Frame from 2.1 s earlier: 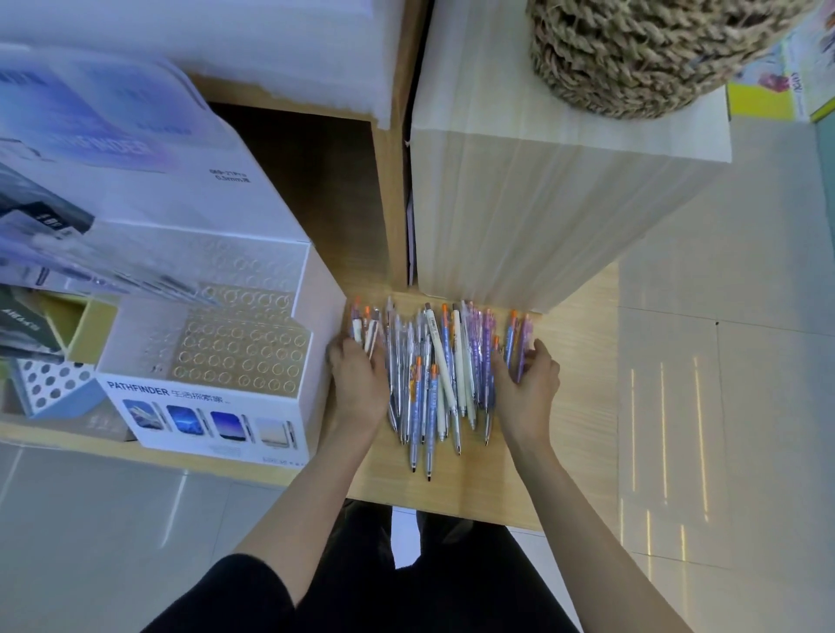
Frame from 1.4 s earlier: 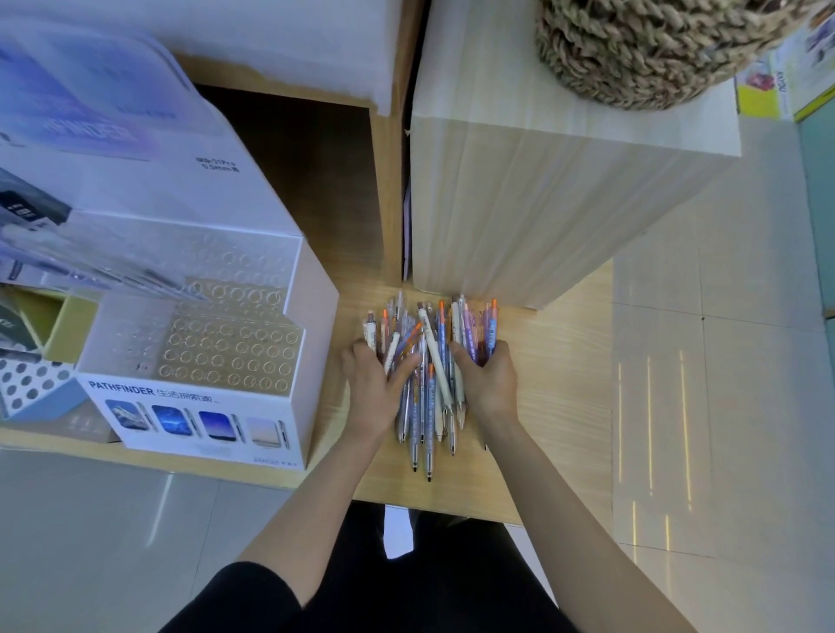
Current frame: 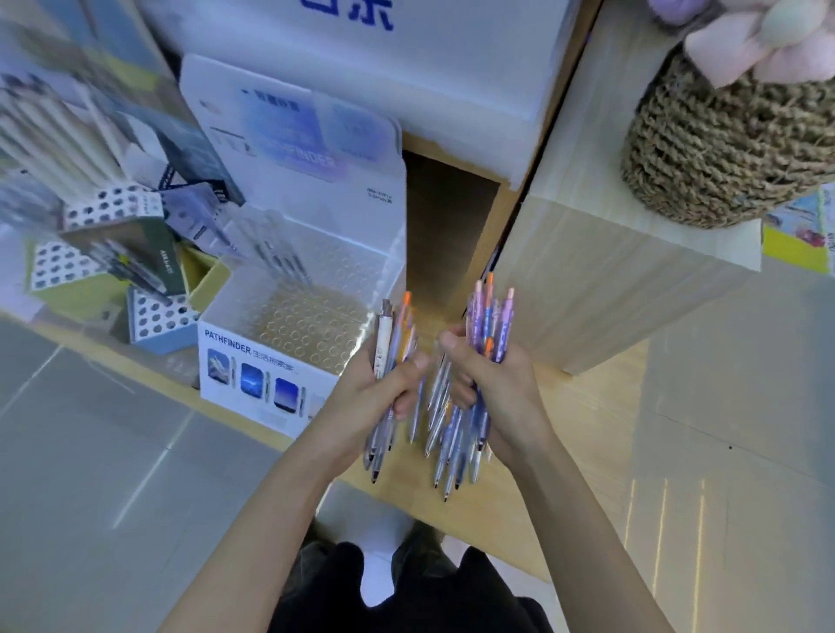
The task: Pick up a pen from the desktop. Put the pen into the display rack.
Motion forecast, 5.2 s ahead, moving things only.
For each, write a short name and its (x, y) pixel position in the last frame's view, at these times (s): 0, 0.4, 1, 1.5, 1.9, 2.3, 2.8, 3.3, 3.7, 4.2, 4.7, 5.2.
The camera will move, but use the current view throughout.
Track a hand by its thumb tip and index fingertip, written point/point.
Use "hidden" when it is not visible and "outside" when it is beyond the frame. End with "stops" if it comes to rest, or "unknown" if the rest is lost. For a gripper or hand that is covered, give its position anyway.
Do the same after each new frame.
bunch of white and blue pens: (389, 372) (125, 380) outside outside outside outside outside outside outside outside outside outside
bunch of purple and blue pens: (485, 346) (236, 333) outside outside outside outside outside outside outside outside outside outside
left hand: (432, 358)/(418, 372) (169, 348)/(184, 361) outside outside outside outside outside outside outside outside outside outside
right hand: (443, 336)/(450, 344) (188, 324)/(180, 327) outside outside outside outside outside outside outside outside outside outside

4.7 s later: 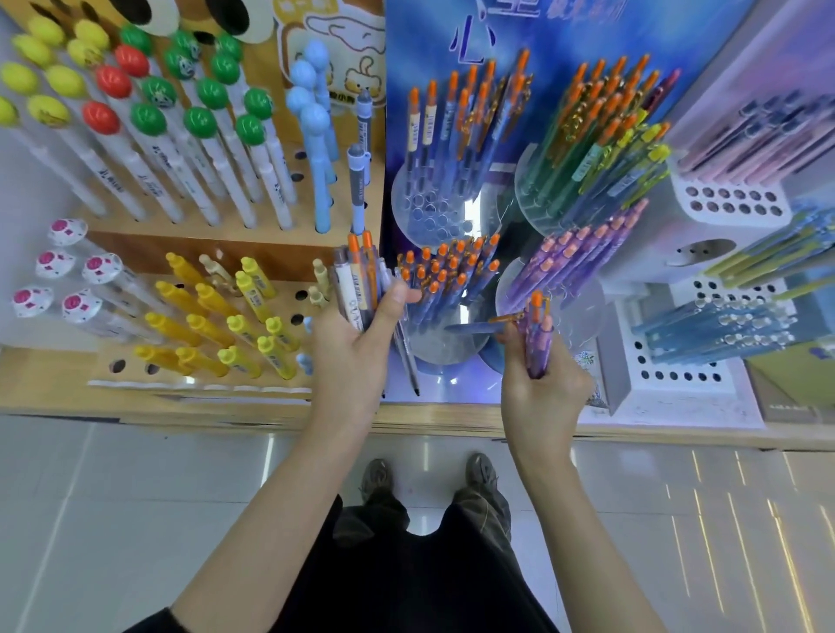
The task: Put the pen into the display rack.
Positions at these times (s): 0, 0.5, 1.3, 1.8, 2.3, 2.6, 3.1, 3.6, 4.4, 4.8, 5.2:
bunch of white and blue pens: (365, 298) (346, 304) (379, 311) (408, 289) (453, 274) (462, 280) (446, 265) (495, 258) (516, 282) (489, 322) (460, 316)
bunch of purple and blue pens: (538, 337) (462, 310) (559, 331) (600, 315) (714, 284) (674, 268) (593, 270) (669, 262) (659, 226) (571, 206) (563, 188)
blue pen with orange top: (480, 326) (436, 306) (463, 305) hidden hidden hidden hidden hidden hidden hidden hidden
purple pen with pink top: hidden hidden (534, 330) (515, 330) (620, 284) (595, 279) (562, 274) (586, 269) hidden hidden hidden
left hand: (399, 278)/(420, 281) (390, 290)/(385, 292) (414, 294)/(421, 297) (446, 275)/(450, 271) (498, 261)/(499, 287) (510, 263)/(490, 263) (487, 247)/(492, 245) (546, 240)/(534, 235) (573, 262)/(563, 266) (546, 305)/(556, 278) (503, 320)/(508, 304)
right hand: (510, 329)/(505, 350) (452, 313)/(451, 312) (560, 295)/(517, 295) (548, 289)/(554, 324) (645, 272)/(636, 288) (617, 258)/(615, 282) (560, 277)/(604, 297) (595, 261)/(624, 233) (577, 236)/(580, 225) (500, 222)/(504, 220) (496, 188)/(507, 202)

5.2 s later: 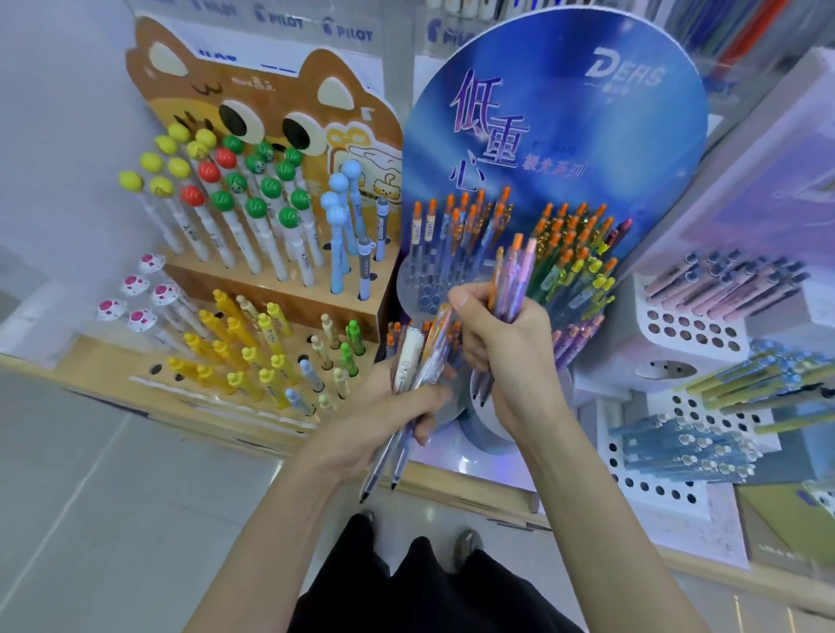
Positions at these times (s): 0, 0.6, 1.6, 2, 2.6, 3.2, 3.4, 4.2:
bunch of white and blue pens: (412, 385) (381, 358) (357, 367) (351, 374) (358, 362) (348, 371) (337, 372) (336, 374)
bunch of purple and blue pens: (506, 300) (554, 287) (521, 425) (500, 433) (498, 398) (495, 428) (477, 418) (468, 408)
blue pen with orange top: (433, 352) (450, 310) (466, 400) (449, 388) (454, 371) (445, 398) (432, 390) (435, 387)
left hand: (447, 396)/(454, 383) (408, 335)/(413, 352) (383, 362)/(387, 360) (379, 367)/(382, 369) (386, 359)/(388, 360) (377, 363)/(379, 366) (366, 363)/(367, 367) (363, 365)/(367, 371)
right hand: (457, 290)/(458, 303) (496, 261)/(502, 265) (478, 398)/(488, 393) (475, 392)/(488, 389) (474, 373)/(487, 366) (470, 398)/(479, 392) (452, 388)/(461, 385) (447, 390)/(460, 386)

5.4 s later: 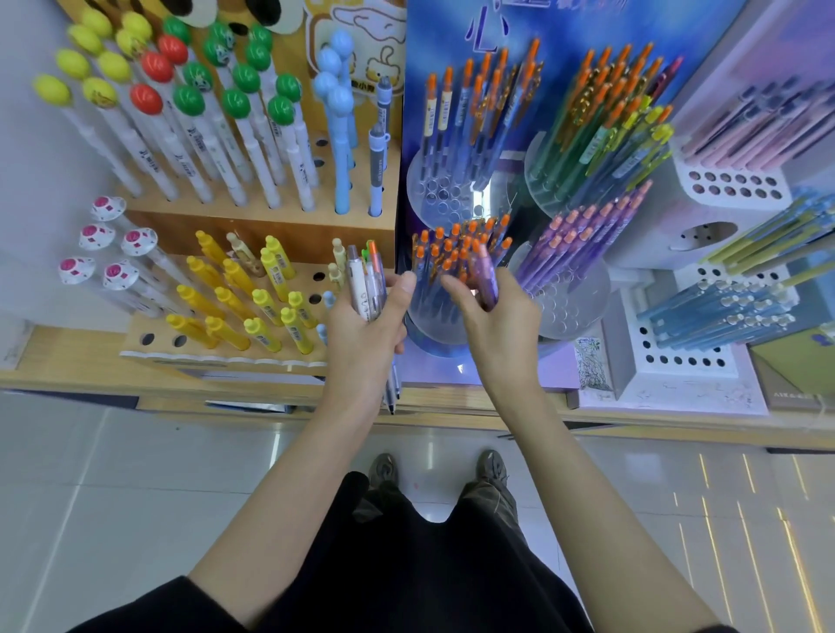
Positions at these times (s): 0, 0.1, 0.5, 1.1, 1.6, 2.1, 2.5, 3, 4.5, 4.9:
bunch of white and blue pens: (368, 290) (367, 290) (382, 314) (355, 325) (344, 292) (342, 280) (340, 280) (362, 281) stops
bunch of purple and blue pens: (483, 277) (513, 269) (516, 288) (521, 263) (540, 281) (488, 311) (480, 290) (485, 264) (497, 309) (482, 300)
blue pen with orange top: hidden hidden (393, 301) (424, 328) (473, 295) (453, 295) (449, 285) (446, 267) (462, 300) (454, 289)
left hand: (406, 274)/(403, 281) (405, 272)/(400, 286) (426, 290)/(407, 299) (372, 275)/(390, 303) (361, 255)/(379, 284) (376, 254)/(371, 276) (374, 252)/(372, 275) (402, 275)/(407, 275) (408, 270)/(411, 270) (411, 270)/(413, 271)
right hand: (447, 273)/(477, 301) (484, 266)/(489, 291) (465, 276)/(468, 291) (469, 265)/(463, 288) (503, 270)/(497, 293) (474, 305)/(472, 292) (474, 293)/(472, 281) (451, 260)/(483, 284) (470, 303)/(503, 327) (444, 299)/(468, 311)

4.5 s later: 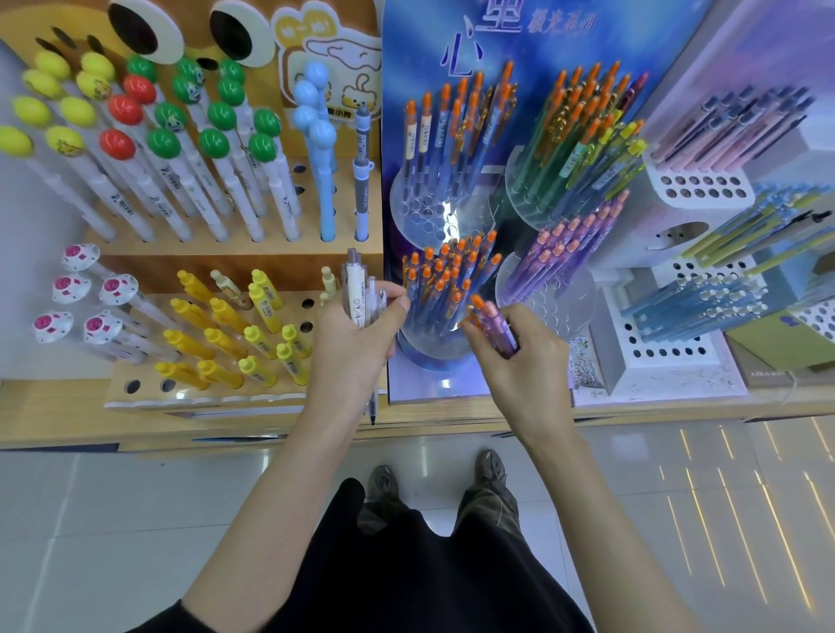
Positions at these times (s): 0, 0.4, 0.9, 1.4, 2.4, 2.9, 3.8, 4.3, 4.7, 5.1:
bunch of white and blue pens: (361, 307) (363, 308) (386, 309) (409, 323) (411, 321) (402, 316) (408, 329) (417, 328) (480, 282) (494, 272)
bunch of purple and blue pens: (494, 326) (479, 318) (526, 324) (538, 315) (482, 322) hidden hidden hidden hidden hidden
purple pen with pink top: hidden hidden (531, 335) (544, 316) (485, 322) (524, 320) (523, 341) (591, 291) (607, 266) (567, 267)
left hand: (403, 295)/(408, 296) (407, 294)/(409, 297) (439, 292)/(442, 297) (451, 327)/(443, 313) (443, 317)/(439, 317) (448, 307)/(435, 313) (463, 304)/(456, 280) (470, 312)/(463, 314) (512, 274)/(520, 263) (527, 264)/(533, 256)
right hand: (467, 321)/(504, 346) (440, 319)/(466, 329) (512, 290)/(495, 287) (498, 308)/(494, 315) (459, 329)/(473, 343) (486, 314)/(487, 304) (512, 287)/(488, 290) (609, 263)/(597, 300) (618, 259)/(605, 268) (570, 259)/(577, 277)

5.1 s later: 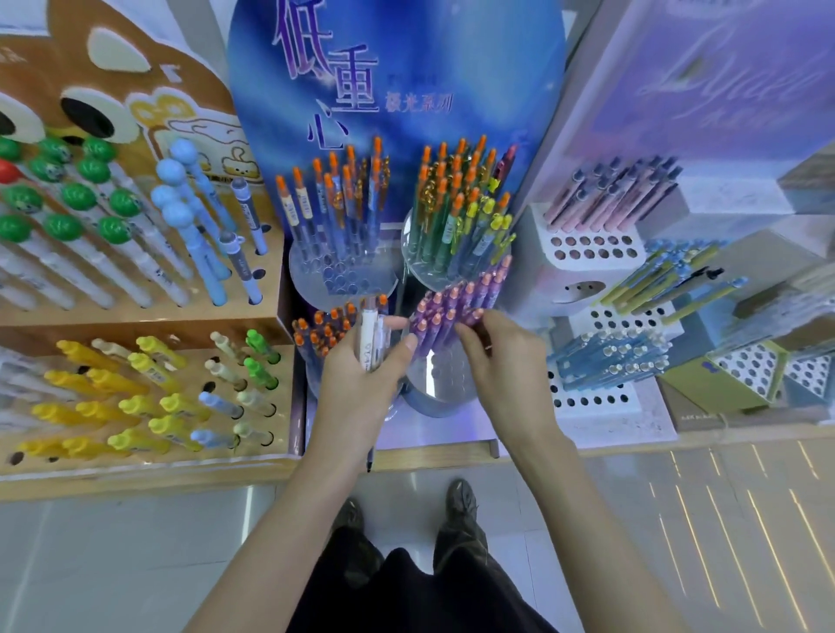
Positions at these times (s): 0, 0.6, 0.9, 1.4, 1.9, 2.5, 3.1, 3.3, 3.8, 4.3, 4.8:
bunch of white and blue pens: (372, 342) (401, 361) (486, 354) (689, 370) (789, 332) (753, 304) (791, 295) (800, 291) hidden hidden hidden
clear pen: hidden (416, 383) (494, 401) (737, 403) outside (799, 340) (768, 332) stops
white pen with grey top: hidden hidden hidden (699, 378) (801, 333) (774, 316) (814, 311) (826, 308) outside outside outside
white pen with grey top: hidden hidden hidden (683, 381) (782, 340) (743, 322) (780, 309) (788, 298) outside outside outside
left hand: (408, 332)/(411, 326) (426, 323)/(435, 331) (525, 340)/(521, 344) (734, 344)/(724, 356) (823, 295)/(802, 309) (774, 286)/(770, 305) (826, 281)/(801, 297) outside/(804, 299) outside outside outside
right hand: (461, 322)/(469, 339) (482, 348)/(473, 342) (547, 340)/(536, 342) (787, 352)/(810, 374) outside (828, 327)/(834, 325) (779, 327)/(794, 337) outside outside outside outside

